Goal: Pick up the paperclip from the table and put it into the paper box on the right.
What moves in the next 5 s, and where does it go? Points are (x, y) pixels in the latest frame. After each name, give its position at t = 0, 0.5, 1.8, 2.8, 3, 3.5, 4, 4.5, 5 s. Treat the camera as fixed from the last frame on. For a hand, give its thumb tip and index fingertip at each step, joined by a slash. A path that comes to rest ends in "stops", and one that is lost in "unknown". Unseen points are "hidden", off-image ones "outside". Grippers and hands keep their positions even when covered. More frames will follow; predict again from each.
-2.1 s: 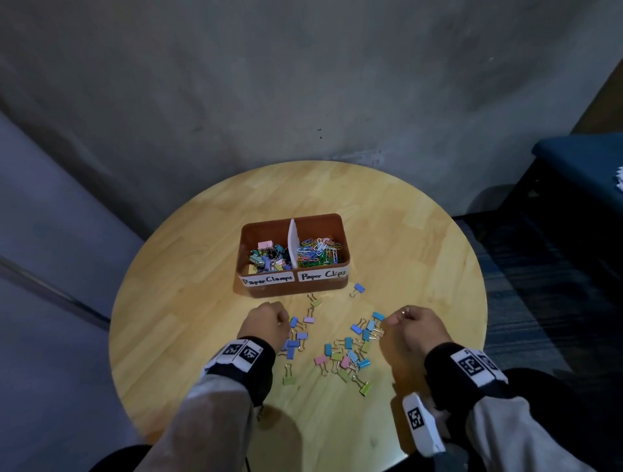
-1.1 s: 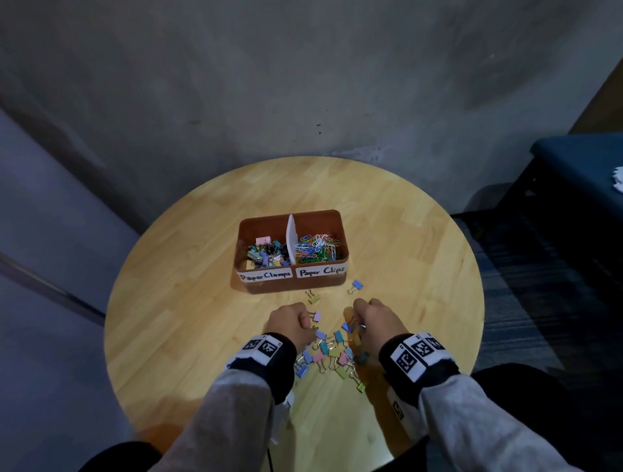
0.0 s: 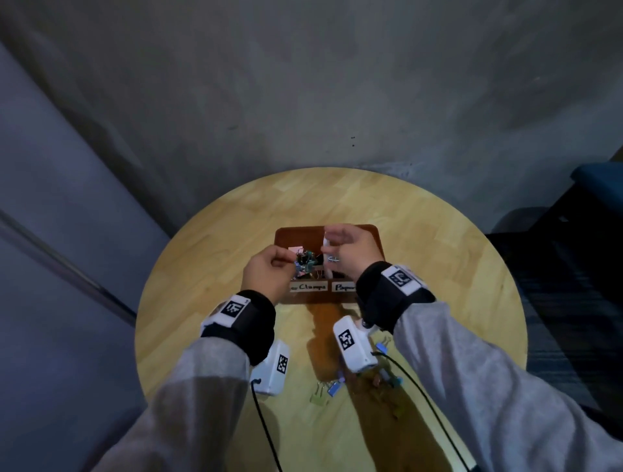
bunch of mixed pastel binder clips: hidden hidden hidden hidden hidden (336, 372) (322, 367) hidden hidden
bunch of yellow and blue binder clips: hidden hidden (394, 373) (403, 377) (405, 378) (410, 372) (416, 364) (451, 351) (457, 369)
left hand: (289, 269)/(297, 264) (337, 403)/(324, 358) (345, 387)/(349, 375) (349, 387)/(338, 366) (344, 378)/(342, 367) (330, 375)/(332, 385) (326, 348)/(331, 362) (372, 382)/(373, 370) (394, 380)/(391, 378)
right hand: (336, 255)/(326, 233) (393, 338)/(380, 311) (397, 384)/(381, 366) (416, 374)/(411, 363) (411, 384)/(399, 363) (405, 382)/(400, 367) (414, 355)/(401, 351) (428, 313)/(441, 337) (435, 335)/(445, 356)

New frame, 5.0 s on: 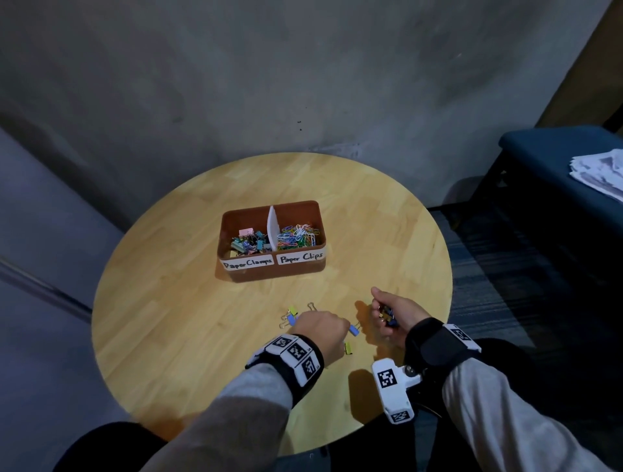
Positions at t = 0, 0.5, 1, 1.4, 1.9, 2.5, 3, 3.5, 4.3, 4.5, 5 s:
bunch of yellow and blue binder clips: (387, 316) (383, 304) (276, 223) (254, 237) hidden hidden hidden hidden hidden hidden hidden
bunch of purple and yellow binder clips: hidden hidden hidden hidden (289, 318) (294, 330) (272, 330) (282, 331) (296, 331) (297, 330) (280, 320)
left hand: (335, 333)/(334, 332) (333, 319)/(332, 317) (223, 226)/(228, 228) (220, 214)/(236, 218) (275, 291)/(288, 283) (288, 325)/(288, 322) (269, 328)/(278, 322) (279, 327)/(282, 329) (296, 337)/(284, 330) (297, 334)/(285, 328) (275, 318)/(274, 332)
right hand: (370, 290)/(377, 306) (371, 282)/(371, 292) (289, 232)/(275, 222) (259, 222)/(256, 220) (343, 297)/(329, 291) (363, 322)/(351, 316) (343, 331)/(344, 335) (347, 340)/(346, 330) (316, 333)/(328, 311) (327, 316)/(330, 312) (337, 332)/(339, 321)

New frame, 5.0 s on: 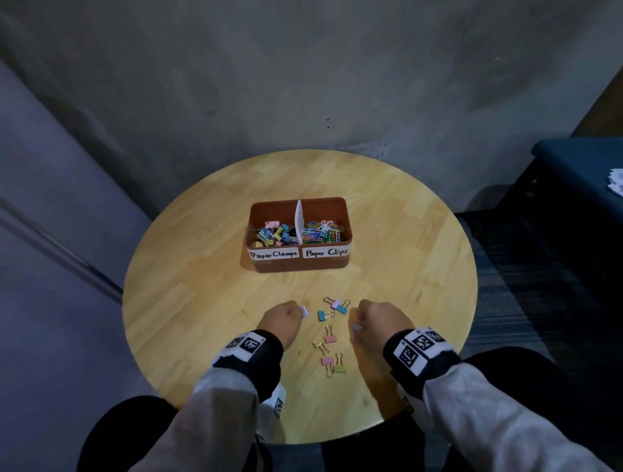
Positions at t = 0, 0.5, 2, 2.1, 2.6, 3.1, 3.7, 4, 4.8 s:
bunch of purple and yellow binder clips: (304, 311) (285, 310) (260, 243) (259, 236) (269, 230) hidden hidden hidden hidden
bunch of blue and lilac binder clips: hidden hidden (322, 236) (310, 229) hidden hidden hidden hidden hidden
left hand: (298, 309)/(297, 323) (287, 293)/(296, 297) (258, 234)/(263, 237) (255, 223)/(268, 226) (258, 203)/(266, 215) (342, 369)/(333, 338) (337, 368)/(326, 347) (316, 365)/(322, 349) (294, 338)/(301, 343)
right hand: (358, 328)/(361, 318) (364, 313)/(358, 315) (321, 235)/(314, 232) (309, 224)/(300, 221) (288, 207)/(282, 211) (350, 313)/(319, 304) (364, 323)/(355, 323) (331, 321)/(323, 313) (337, 321)/(332, 311)

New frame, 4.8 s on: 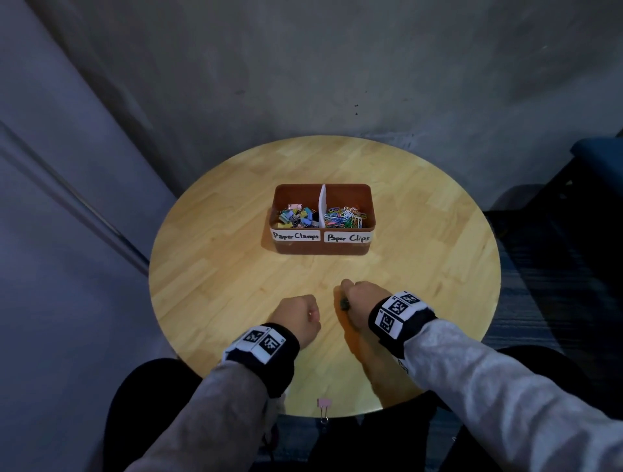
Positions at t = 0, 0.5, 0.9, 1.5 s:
pink binder clip: (324, 404) (323, 418) (308, 342) (289, 247)
teal binder clips: (345, 305) (345, 282) (345, 260) (345, 225)
left hand: (311, 318)/(318, 323) (333, 408)/(303, 395) (321, 358)/(304, 371) (292, 244)/(295, 252)
right hand: (353, 306)/(349, 296) (356, 308)/(349, 293) (352, 314)/(355, 294) (339, 220)/(334, 218)

